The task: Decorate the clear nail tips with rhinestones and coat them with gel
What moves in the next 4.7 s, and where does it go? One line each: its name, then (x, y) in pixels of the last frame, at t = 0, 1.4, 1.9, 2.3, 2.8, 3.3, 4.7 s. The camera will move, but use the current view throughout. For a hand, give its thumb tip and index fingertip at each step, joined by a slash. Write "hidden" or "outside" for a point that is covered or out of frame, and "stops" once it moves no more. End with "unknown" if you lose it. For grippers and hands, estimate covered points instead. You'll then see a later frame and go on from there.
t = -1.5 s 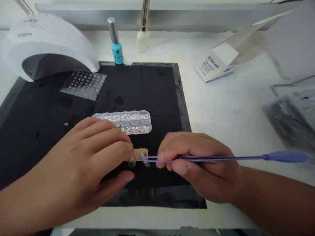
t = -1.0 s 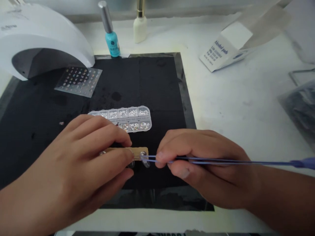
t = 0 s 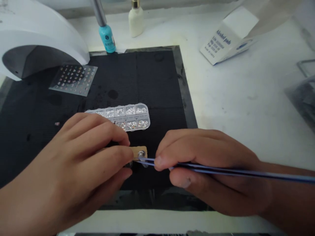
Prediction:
right hand: (184, 176)/(180, 170) (186, 181)/(185, 177) (183, 177)/(188, 178) (184, 175)/(185, 173) (185, 174)/(186, 175) (184, 172)/(188, 178) (187, 180)/(182, 172)

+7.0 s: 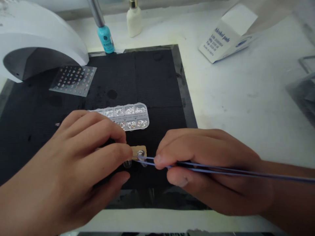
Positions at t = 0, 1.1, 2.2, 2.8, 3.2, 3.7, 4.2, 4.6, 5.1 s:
left hand: (147, 161)/(156, 161) (149, 163)/(150, 154) stops

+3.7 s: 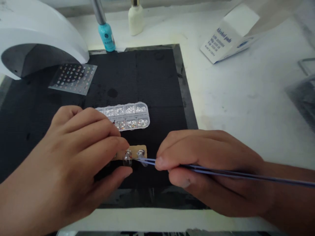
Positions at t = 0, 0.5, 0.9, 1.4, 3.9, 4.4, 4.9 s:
long blue-purple tweezers: (237, 175) (238, 175) (238, 175) (239, 177) hidden hidden (217, 95)

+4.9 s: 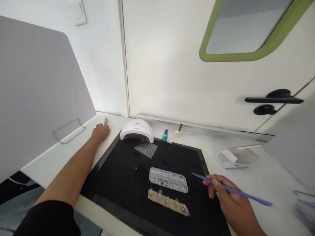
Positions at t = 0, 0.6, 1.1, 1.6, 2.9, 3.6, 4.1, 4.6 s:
long blue-purple tweezers: (230, 189) (224, 188) (222, 187) (235, 192) (238, 193) (234, 190) (230, 187) (217, 175)
tan holder strip with nail tips: (106, 121) (103, 135) (102, 135) (104, 150) hidden (131, 133) stops
right hand: (231, 174)/(227, 179) (229, 175)/(225, 179) (228, 175)/(225, 179) (239, 177)/(233, 179) (244, 181)/(236, 183) (242, 181)/(234, 183) (244, 182)/(235, 185) (230, 176)/(225, 170)

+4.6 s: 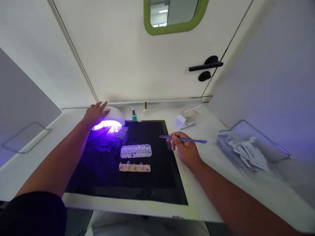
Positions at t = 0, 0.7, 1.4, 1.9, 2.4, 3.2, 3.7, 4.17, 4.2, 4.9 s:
long blue-purple tweezers: (183, 139) (184, 147) (174, 148) (174, 149) (172, 149) (173, 153) stops
left hand: (133, 115)/(131, 110) (157, 154)/(158, 150) (159, 149)/(161, 151) stops
right hand: (191, 136)/(189, 133) (182, 145)/(181, 151) (170, 149)/(171, 155) (167, 150)/(170, 156) (162, 151)/(164, 156) (160, 153)/(163, 157) stops

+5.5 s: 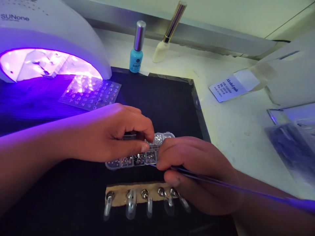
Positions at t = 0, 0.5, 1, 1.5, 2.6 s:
long blue-purple tweezers: (236, 188) (236, 184) (235, 187) (243, 181) (233, 181)
right hand: (184, 177)/(185, 177) (184, 174)/(187, 177) (186, 177)/(187, 178) (191, 174)/(192, 179) (186, 173)/(190, 179)

